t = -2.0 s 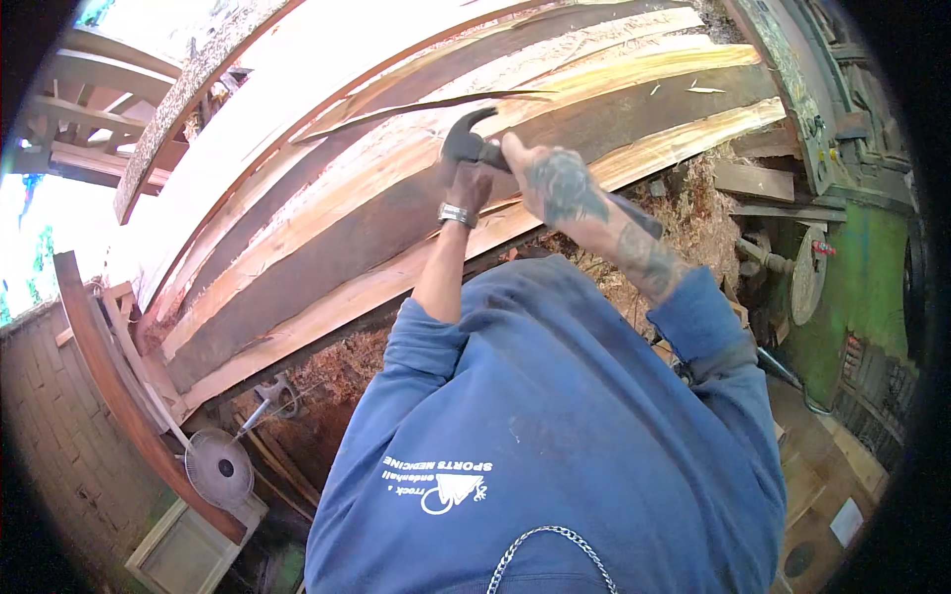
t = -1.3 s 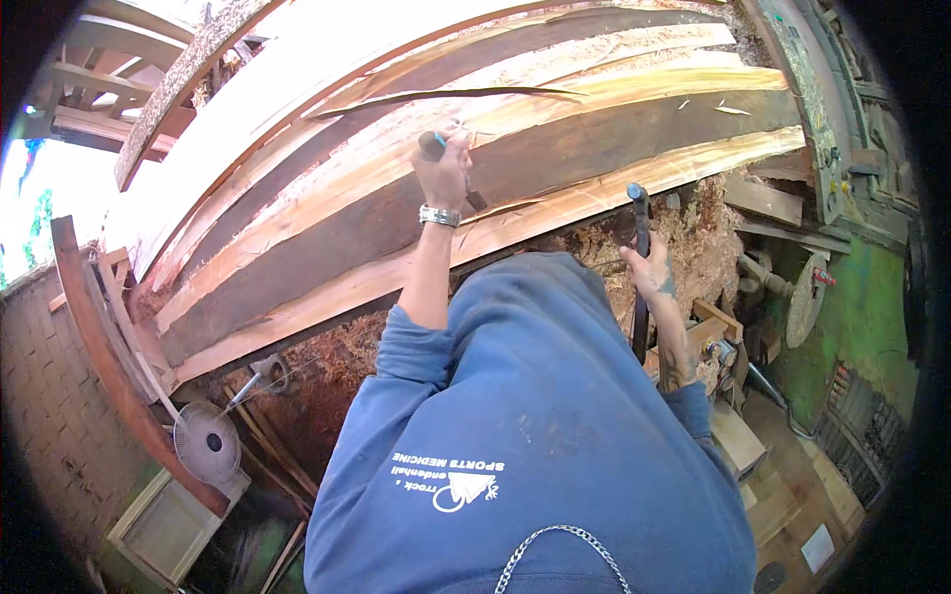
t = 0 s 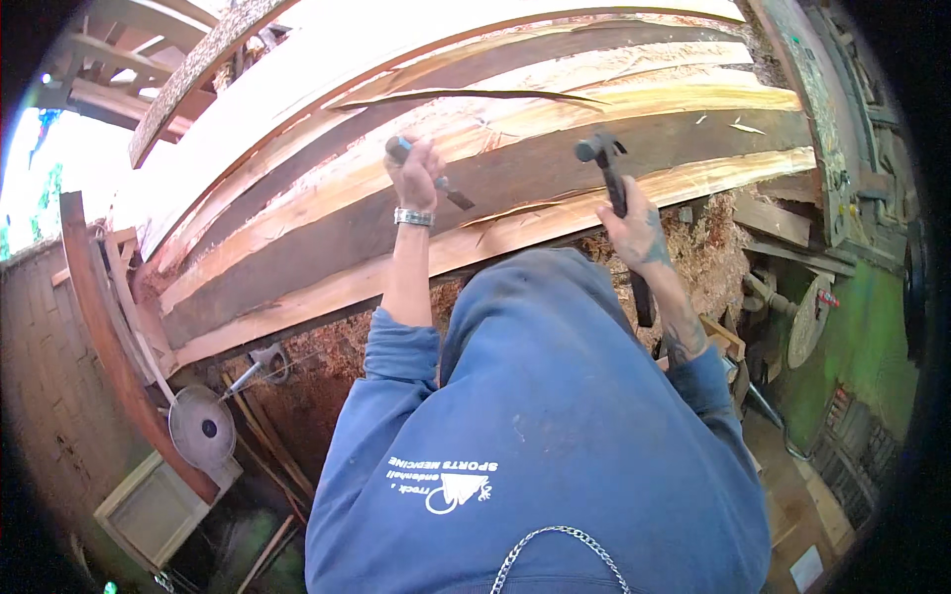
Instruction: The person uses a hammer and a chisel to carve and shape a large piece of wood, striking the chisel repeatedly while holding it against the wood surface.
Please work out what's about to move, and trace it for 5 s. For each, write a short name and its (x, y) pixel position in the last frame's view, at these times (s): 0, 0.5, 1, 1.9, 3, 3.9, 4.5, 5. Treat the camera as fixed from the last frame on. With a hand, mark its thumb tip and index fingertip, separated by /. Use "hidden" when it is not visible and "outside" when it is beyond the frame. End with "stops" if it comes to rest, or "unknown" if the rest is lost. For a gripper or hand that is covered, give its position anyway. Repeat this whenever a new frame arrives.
black claw hammer: (617, 196) (605, 205) (513, 161) (612, 223) (614, 204) (565, 184) (646, 248) (648, 258)
blue-handled chisel: (434, 177) (454, 178) (446, 181) (432, 187) (434, 197) (419, 196) (527, 153) (552, 150)
left hand: (426, 134)/(419, 144) (471, 153)/(465, 159) (477, 150)/(475, 150) (441, 149)/(433, 159) (435, 162)/(428, 168) (394, 156)/(394, 169) (533, 113)/(524, 119) (565, 108)/(555, 114)
right hand: (601, 204)/(613, 193) (588, 213)/(602, 198) (524, 171)/(524, 153) (595, 231)/(608, 215) (594, 209)/(609, 199) (559, 197)/(572, 181) (629, 251)/(641, 249) (630, 258)/(642, 258)

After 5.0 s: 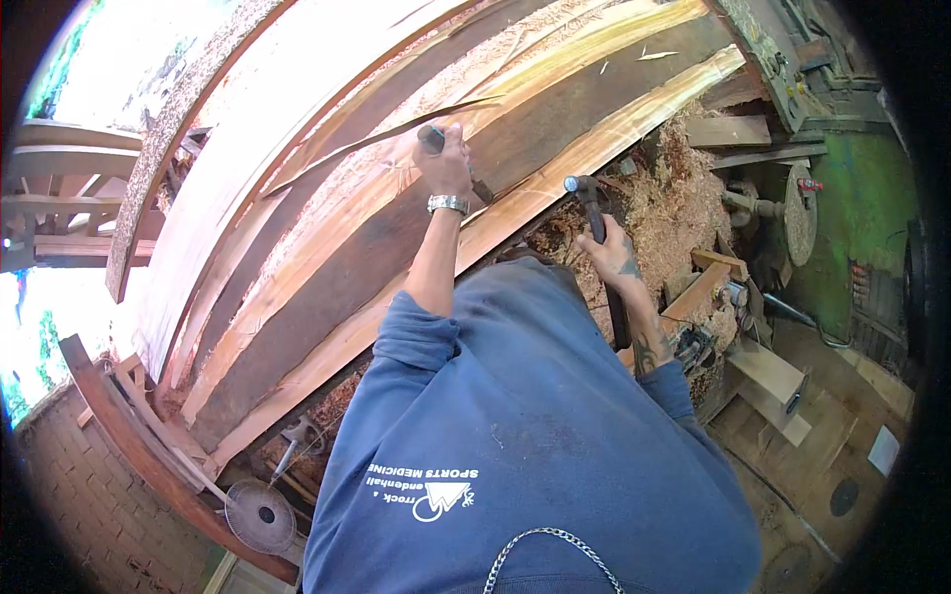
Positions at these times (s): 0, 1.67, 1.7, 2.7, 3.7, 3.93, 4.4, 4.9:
black claw hammer: (597, 227) (622, 253) (621, 251) (560, 158) (603, 231) (599, 220) (599, 203) (585, 183)
blue-handled chisel: (458, 166) (440, 191) (439, 192) (476, 181) (504, 217) (475, 229) (341, 213) (425, 260)
short thin wood splinter: hidden (509, 193) (509, 193) (509, 193) (509, 193) (509, 193) (509, 193) (472, 230)
left hand: (454, 121)/(447, 131) (430, 146)/(427, 158) (430, 147)/(427, 160) (498, 165)/(485, 176) (509, 216)/(502, 199) (506, 220)/(505, 208) (356, 204)/(351, 186) (461, 238)/(456, 237)
right hand: (578, 234)/(592, 229) (604, 257)/(616, 244) (604, 257)/(616, 244) (573, 171)/(576, 171) (583, 237)/(594, 234) (581, 226)/(593, 221) (579, 208)/(590, 206) (573, 204)/(583, 177)

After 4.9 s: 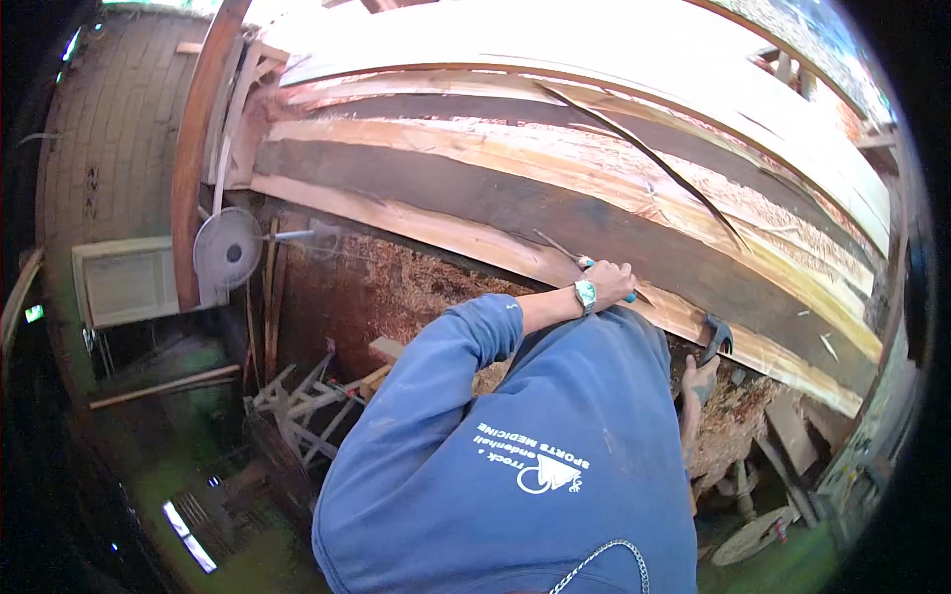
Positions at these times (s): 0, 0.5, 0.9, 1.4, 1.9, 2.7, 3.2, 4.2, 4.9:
black claw hammer: (709, 353) (704, 356) (714, 363) (647, 323) (636, 345) (636, 337) (515, 160) (560, 207) (569, 246)
blue-handled chisel: (585, 264) (549, 180) (378, 208) (373, 217) (368, 223) (341, 165) (353, 163) (316, 180) (327, 229)
long pale wood sliver: hidden hidden hidden hidden (361, 195) (361, 195) (361, 195) (361, 195) (346, 215)
short thin wood splinter: (639, 293) (649, 149) hidden hidden hidden hidden hidden hidden hidden
left hand: (621, 284)/(619, 279) (584, 176)/(588, 155) (393, 196)/(388, 210) (386, 214)/(377, 227) (386, 213)/(374, 229) (343, 137)/(343, 145) (363, 138)/(362, 141) (329, 165)/(331, 179) (342, 199)/(343, 206)
right hand: (688, 354)/(712, 349) (685, 358)/(705, 355) (697, 359)/(716, 354) (626, 322)/(645, 316) (612, 341)/(642, 337) (614, 336)/(638, 333) (493, 167)/(513, 149) (538, 211)/(551, 208) (556, 257)/(573, 245)

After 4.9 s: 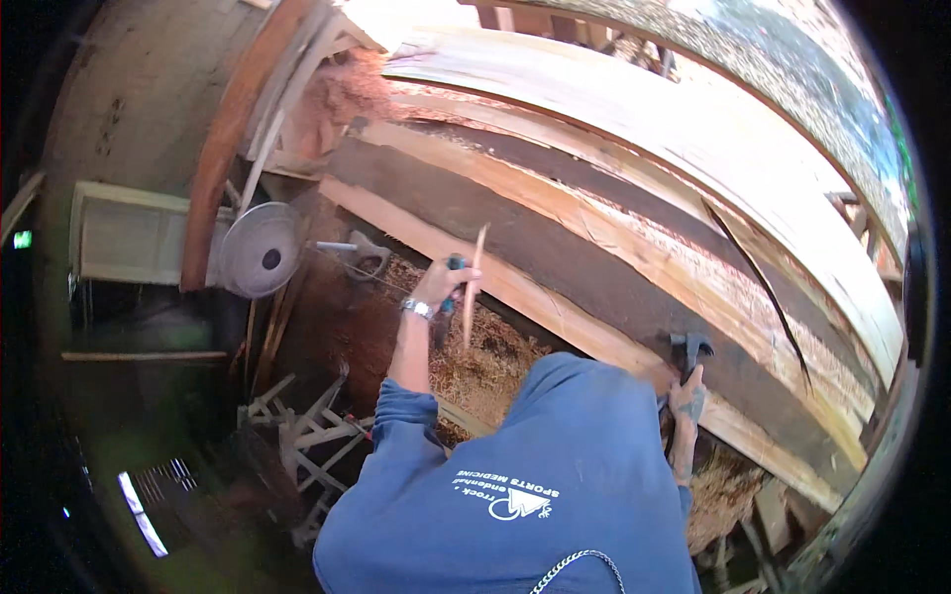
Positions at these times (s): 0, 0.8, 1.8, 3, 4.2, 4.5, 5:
black claw hammer: (688, 368) (683, 388) (695, 386) (718, 377) (392, 181) stops
blue-handled chisel: (449, 297) (583, 279) (547, 316) (480, 478) hidden hidden hidden
long pale wood sliver: (473, 284) (687, 218) stops
left hand: (478, 266)/(474, 272) (625, 285)/(627, 253) (583, 309)/(572, 262) (487, 463)/(485, 469) (373, 396)/(372, 409) (353, 387)/(351, 400) (331, 385)/(329, 396)
right hand: (674, 375)/(691, 368) (671, 390)/(682, 385) (679, 392)/(693, 380) (691, 376)/(708, 365) (391, 186)/(395, 176) (401, 192)/(397, 187) (402, 203)/(404, 197)

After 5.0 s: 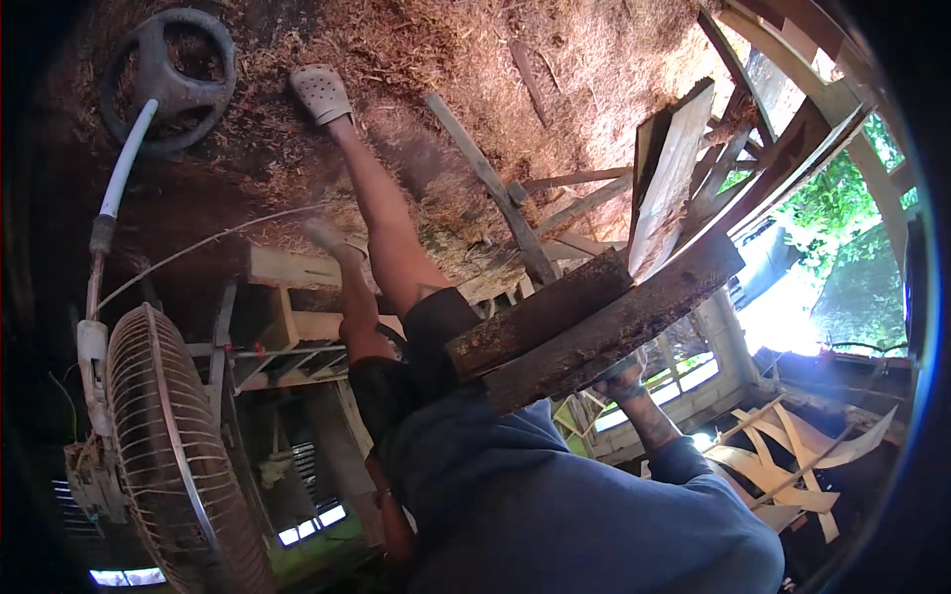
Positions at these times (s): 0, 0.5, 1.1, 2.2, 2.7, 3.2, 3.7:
black claw hammer: (617, 371) (596, 343) (560, 327) (419, 331) (449, 329) (471, 327) (487, 326)
blue-handled chisel: hidden hidden (269, 384) (563, 330) (597, 292) (604, 293) (583, 316)
left hand: (390, 442)/(389, 447) (356, 425)/(353, 426) (282, 373)/(279, 367) (555, 333)/(559, 326) (588, 296)/(608, 286) (588, 298)/(610, 289) (579, 318)/(586, 313)
right hand: (591, 361)/(595, 352) (583, 344)/(598, 339) (546, 334)/(561, 328) (421, 337)/(414, 327) (431, 345)/(421, 347) (453, 342)/(447, 347) (488, 325)/(481, 327)

